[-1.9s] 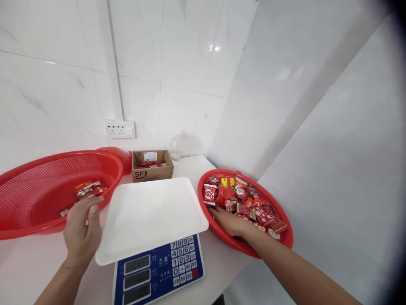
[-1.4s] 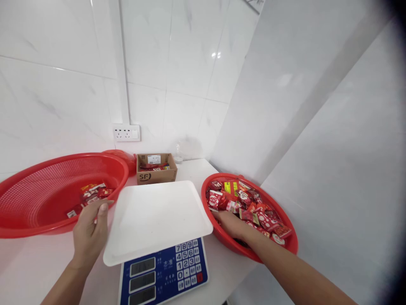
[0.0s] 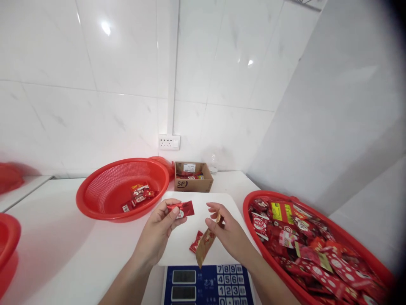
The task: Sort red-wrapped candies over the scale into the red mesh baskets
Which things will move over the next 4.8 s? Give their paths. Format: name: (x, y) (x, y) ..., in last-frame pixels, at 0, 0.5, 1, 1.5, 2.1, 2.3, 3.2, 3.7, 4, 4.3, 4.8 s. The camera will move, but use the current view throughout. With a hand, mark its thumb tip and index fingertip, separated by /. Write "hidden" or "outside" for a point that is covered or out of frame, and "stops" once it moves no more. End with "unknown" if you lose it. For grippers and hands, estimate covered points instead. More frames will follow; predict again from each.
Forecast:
small red candy with white circle: (182, 209) (183, 209) (193, 226) (180, 222) (191, 233) (192, 236) (185, 233) (186, 225) (186, 223) (188, 222) (191, 221)
small red and gold candy: (196, 242) (196, 242) (196, 242) (197, 246) (209, 239) (209, 237) (210, 236) (204, 237) (204, 237) (204, 237) (198, 238)
long beige snack packet: (207, 241) (213, 238) (221, 236) (221, 236) (221, 236) (221, 236) (221, 236) (221, 241) (221, 240) (215, 240) (211, 239)
left hand: (180, 206)/(180, 204) (181, 208)/(179, 200) (199, 233)/(197, 216) (188, 226)/(186, 219) (201, 246)/(202, 230) (207, 247)/(205, 245) (182, 242)/(184, 228) (184, 234)/(183, 229) (185, 232)/(183, 227) (191, 236)/(191, 226) (196, 247)/(199, 238)
right hand: (208, 218)/(207, 206) (201, 237)/(196, 217) (201, 221)/(200, 225) (196, 255)/(192, 242) (210, 230)/(205, 236) (211, 229)/(206, 236) (207, 239)/(201, 232) (220, 243)/(216, 232) (219, 245)/(213, 232) (215, 247)/(207, 231) (211, 251)/(203, 230)

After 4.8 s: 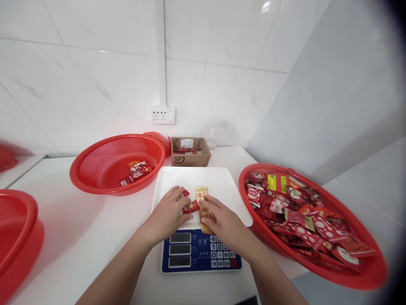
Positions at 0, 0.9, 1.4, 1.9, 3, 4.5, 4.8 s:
small red candy with white circle: (185, 193) (183, 195) (183, 195) (176, 197) stops
red and white candy packet: hidden hidden hidden (241, 190) (212, 223) (213, 228) (214, 231)
left hand: (191, 214)/(193, 207) (187, 199)/(182, 199) (187, 201)/(185, 196) (195, 205)/(197, 197) (202, 217)/(216, 234) (199, 240)/(205, 205) (200, 236)/(207, 216)
right hand: (205, 217)/(197, 200) (257, 204)/(248, 195) (259, 197)/(250, 189) (249, 192)/(244, 197) (200, 237)/(201, 211) (210, 245)/(224, 206) (210, 245)/(224, 208)

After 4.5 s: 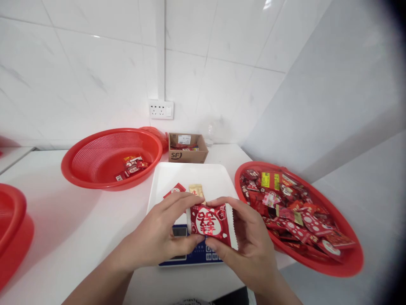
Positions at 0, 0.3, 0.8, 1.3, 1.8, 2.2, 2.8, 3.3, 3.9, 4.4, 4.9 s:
red and white candy packet: (212, 223) (212, 226) (190, 201) (167, 183) (181, 186) (182, 186) (181, 186) (183, 187) (179, 185) stops
large red packet with yellow lettering: hidden hidden hidden hidden hidden hidden hidden (253, 188) (205, 207) (208, 222) (213, 231)
left hand: (196, 234)/(204, 201) (198, 231)/(206, 211) (189, 208)/(185, 203) (173, 187)/(171, 180) (182, 194)/(181, 178) (183, 193)/(181, 180) (183, 194)/(183, 181) (185, 194)/(186, 181) (201, 211)/(199, 205) (205, 233)/(208, 213) (199, 249)/(197, 185)
right hand: (208, 239)/(224, 201) (208, 239)/(224, 203) (213, 223)/(219, 194) (254, 206)/(250, 196) (247, 203)/(239, 195) (245, 199)/(241, 202) (245, 204)/(239, 200) (257, 187)/(253, 190) (222, 224)/(224, 189) (212, 226)/(214, 222) (220, 229)/(214, 216)

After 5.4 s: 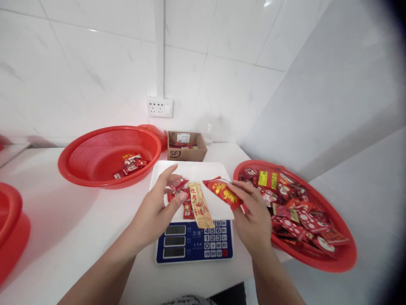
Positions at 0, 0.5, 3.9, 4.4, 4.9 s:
large red packet with yellow lettering: (223, 192) (210, 186) (206, 191) stops
red mesh basket: (8, 219) (8, 219) (95, 181) (110, 166) (110, 166)
left hand: (184, 192)/(179, 167) (183, 203)/(188, 194) (33, 190)/(8, 170) (116, 193)/(107, 176) (177, 202)/(179, 196)
right hand: (233, 200)/(224, 185) (213, 197)/(205, 187) (239, 213)/(232, 202) stops

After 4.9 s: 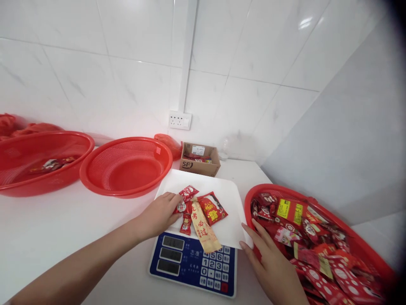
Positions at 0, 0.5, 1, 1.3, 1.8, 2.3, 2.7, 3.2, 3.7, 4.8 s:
small red candy with white circle: (181, 206) (155, 175) (152, 180) (152, 180) (152, 180) (152, 180) (152, 180) (152, 180) (152, 180) hidden
small red and gold candy: (186, 225) (186, 225) (186, 225) (186, 225) (186, 225) (178, 207) hidden hidden hidden hidden
long beige snack packet: (203, 226) (203, 226) (203, 226) (203, 226) (203, 226) (203, 226) (208, 229) (197, 217) (145, 147) (141, 171)
red and white candy packet: (188, 193) (188, 193) (190, 195) (173, 186) (136, 182) stops
large red packet with yellow lettering: (212, 208) (212, 208) (212, 208) (212, 208) (212, 208) (212, 208) (212, 208) (212, 208) (212, 208) (206, 197)
left hand: (180, 212)/(183, 206) (157, 178)/(157, 176) (189, 199)/(193, 189) (171, 190)/(177, 180) (179, 204)/(182, 193) (174, 208)/(182, 206) (199, 242)/(205, 217) (197, 234)/(202, 239) (141, 147)/(140, 149) (208, 189)/(214, 193)

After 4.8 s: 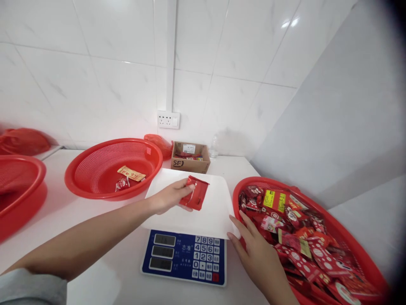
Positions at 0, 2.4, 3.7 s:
right hand: (233, 231)/(230, 218) (241, 225)/(243, 228) (202, 190)/(207, 193)

